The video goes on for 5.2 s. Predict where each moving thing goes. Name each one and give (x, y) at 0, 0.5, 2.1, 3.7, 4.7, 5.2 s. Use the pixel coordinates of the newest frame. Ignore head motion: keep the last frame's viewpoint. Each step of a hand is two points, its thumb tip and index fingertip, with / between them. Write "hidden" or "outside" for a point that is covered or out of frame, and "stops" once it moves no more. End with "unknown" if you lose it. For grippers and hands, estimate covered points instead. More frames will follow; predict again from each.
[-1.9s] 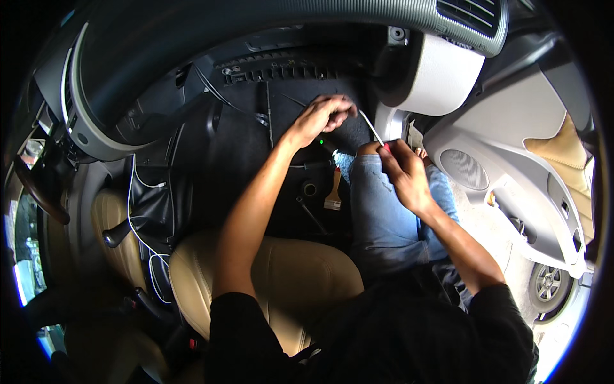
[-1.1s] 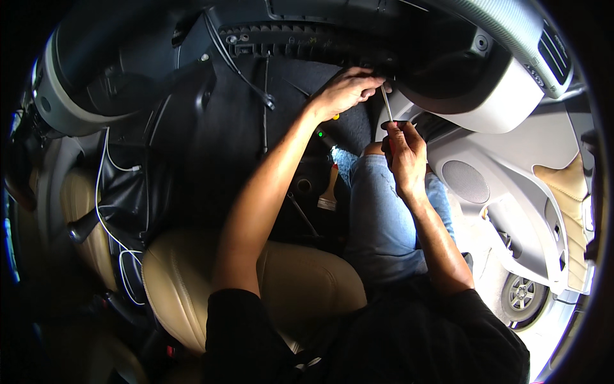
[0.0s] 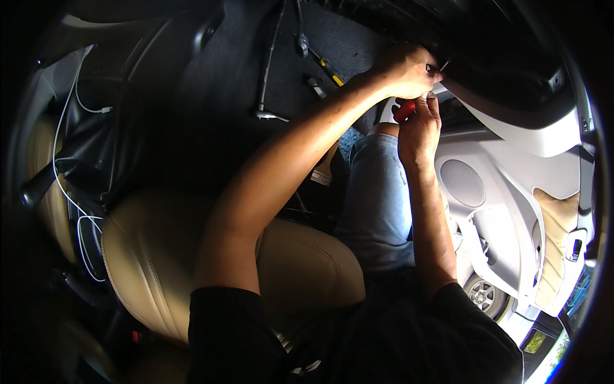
red-handled screwdriver: (411, 104) (416, 100) (423, 92) (422, 90) (531, 160) (552, 159)
left hand: (440, 79)/(431, 77) (443, 80)/(436, 75) (435, 107)/(419, 94) (427, 76)/(417, 79) (466, 24)/(475, 42) (495, 25)/(506, 58)
right hand: (424, 91)/(415, 84) (433, 92)/(420, 84) (416, 103)/(408, 104) (419, 107)/(406, 101) (543, 195)/(549, 188) (555, 197)/(566, 193)

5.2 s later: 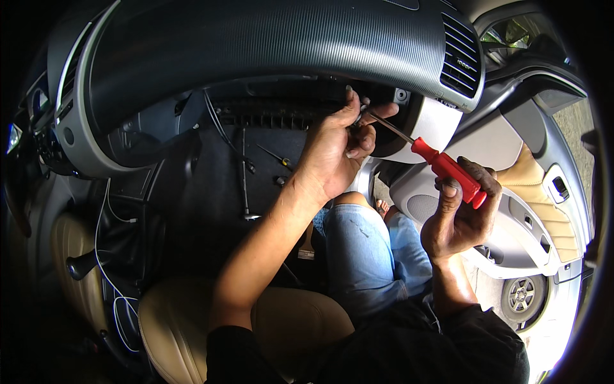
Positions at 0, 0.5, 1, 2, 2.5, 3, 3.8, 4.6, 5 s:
red-handled screwdriver: (428, 154) (434, 167) (464, 152) (456, 119) (459, 109) (461, 106) (444, 107) (445, 104) (451, 112)
small metal screw: (366, 109) (381, 117) (402, 108) (393, 95) (389, 98) (391, 96) (381, 99) (383, 98) (388, 98)
left hand: (346, 91)/(363, 109) (369, 105)/(387, 114) (395, 103)/(405, 100) (391, 102)/(382, 131) (397, 102)/(378, 124) (400, 103)/(376, 129) stops
right hand: (444, 179)/(466, 165) (442, 198)/(475, 181) (459, 193)/(513, 192) (488, 157)/(529, 134) (519, 136)/(533, 141) (515, 126)/(538, 136) (497, 130)/(524, 114) (501, 142)/(524, 135) (486, 130)/(525, 128)

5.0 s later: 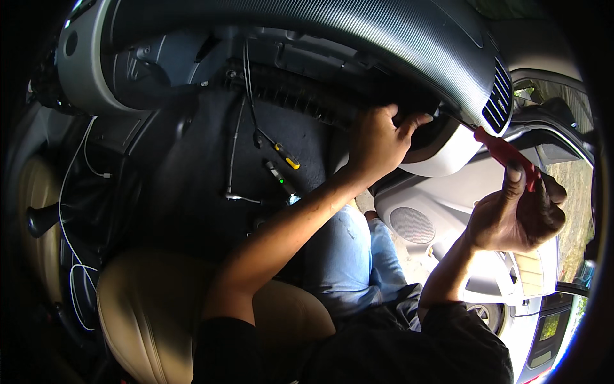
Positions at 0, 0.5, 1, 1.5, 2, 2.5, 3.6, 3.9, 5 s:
red-handled screwdriver: (488, 140) (491, 135) (489, 138) (442, 150) (336, 107) (328, 110) (300, 97) (302, 87) (288, 85)
left hand: (429, 119)/(395, 137) (429, 116)/(398, 132) (426, 116)/(400, 137) (300, 116)/(311, 120) (293, 74)/(313, 84) (289, 57)/(305, 67) (303, 49)/(314, 40) (302, 59)/(309, 41) (260, 94)/(265, 96)
right hand: (516, 163)/(540, 169) (526, 174)/(548, 176) (514, 161)/(536, 169) (483, 170)/(514, 155) (364, 129)/(367, 131) (347, 133)/(352, 139) (300, 125)/(290, 123) (306, 112)/(290, 106) (304, 81)/(279, 80)

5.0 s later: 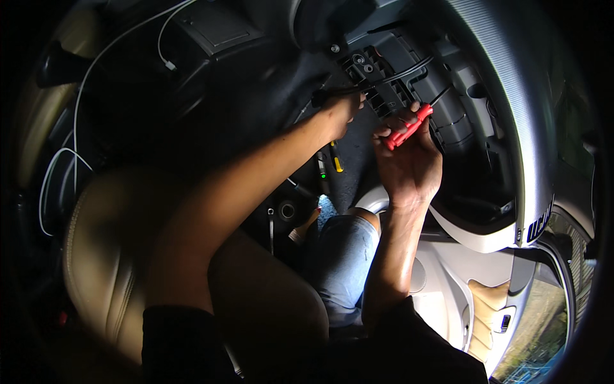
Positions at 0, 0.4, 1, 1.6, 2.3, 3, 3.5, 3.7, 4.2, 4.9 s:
red-handled screwdriver: (422, 113) (421, 110) (413, 118) (422, 112) (428, 116) (417, 108) (420, 106) (419, 106) (333, 137) (323, 122)
small metal screw: hidden hidden hidden hidden hidden hidden hidden hidden (338, 86) (333, 74)
left hand: (367, 93)/(368, 96) (344, 117)/(343, 119) (292, 71)/(295, 78) (295, 89)/(293, 81) (307, 62)/(312, 77) (308, 70)/(312, 79) (311, 71)/(315, 79) (316, 74)/(318, 80) (335, 75)/(337, 83) (342, 73)/(337, 81)
right hand: (435, 120)/(420, 105) (436, 113)/(421, 101) (436, 112)/(418, 103) (434, 110)/(422, 101) (440, 109)/(434, 107) (441, 105)/(422, 101) (442, 104)/(425, 98) (441, 103)/(425, 99) (335, 132)/(327, 147) (317, 112)/(320, 124)

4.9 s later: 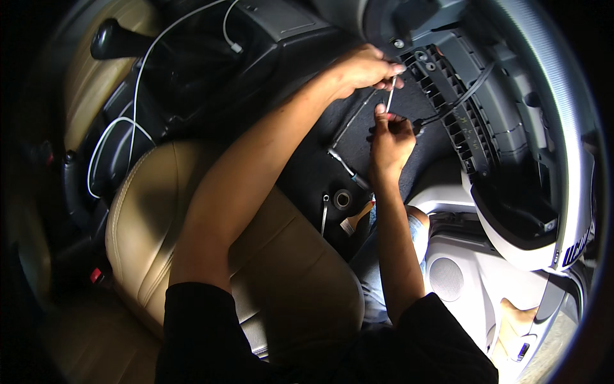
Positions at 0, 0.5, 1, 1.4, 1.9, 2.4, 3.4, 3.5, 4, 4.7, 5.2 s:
red-handled screwdriver: (386, 115) (374, 73) (373, 71) (369, 73) (363, 69) (364, 70) (366, 69) (365, 65) (367, 68) (366, 64) (374, 110)
small metal screw: (396, 69) (403, 43) (403, 42) (402, 44) stops
left hand: (406, 68)/(400, 76) (393, 60)/(377, 67) (392, 59)/(379, 68) (376, 74)/(362, 66) (379, 78)/(357, 62) (374, 74)/(358, 64) (374, 79)/(359, 75) (376, 75)/(355, 71) (374, 71)/(359, 68) (377, 75)/(358, 65) (375, 84)/(373, 84)
right hand: (380, 105)/(383, 117) (381, 65)/(369, 68) (381, 65)/(369, 66) (395, 71)/(364, 62) (362, 82)/(349, 73) (353, 88)/(346, 81) (355, 82)/(349, 87) (352, 86)/(342, 85) (356, 85)/(347, 87) (356, 84)/(345, 86) (383, 133)/(372, 130)

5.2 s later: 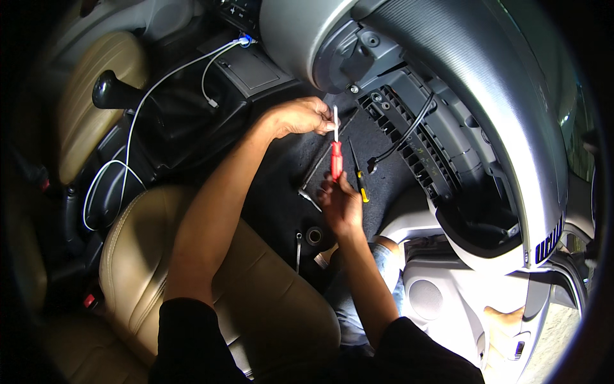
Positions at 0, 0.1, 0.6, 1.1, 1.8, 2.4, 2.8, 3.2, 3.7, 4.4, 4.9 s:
red-handled screwdriver: (337, 152) (352, 163) (451, 198) (458, 183) (299, 28) (284, 12) outside outside outside outside hidden
small metal screw: hidden hidden (375, 143) (379, 145) (368, 49) (359, 41) (410, 45) (400, 45) (408, 48) stops
left hand: (335, 129)/(334, 128) (340, 130)/(347, 129) (376, 149)/(379, 136) (377, 159)/(381, 139) (369, 75)/(373, 67) (366, 68)/(348, 61) (363, 64)/(347, 57) (360, 65)/(345, 56) (361, 66)/(346, 55) (361, 68)/(346, 52) (359, 68)/(345, 49)
right hand: (345, 172)/(336, 170) (365, 186)/(354, 183) (493, 230)/(487, 210) (501, 217)/(502, 195) (280, 84)/(269, 42) (264, 57)/(265, 30) (267, 5)/(265, 8) (243, 17)/(260, 28) outside/(273, 4) (250, 6)/(278, 10) outside

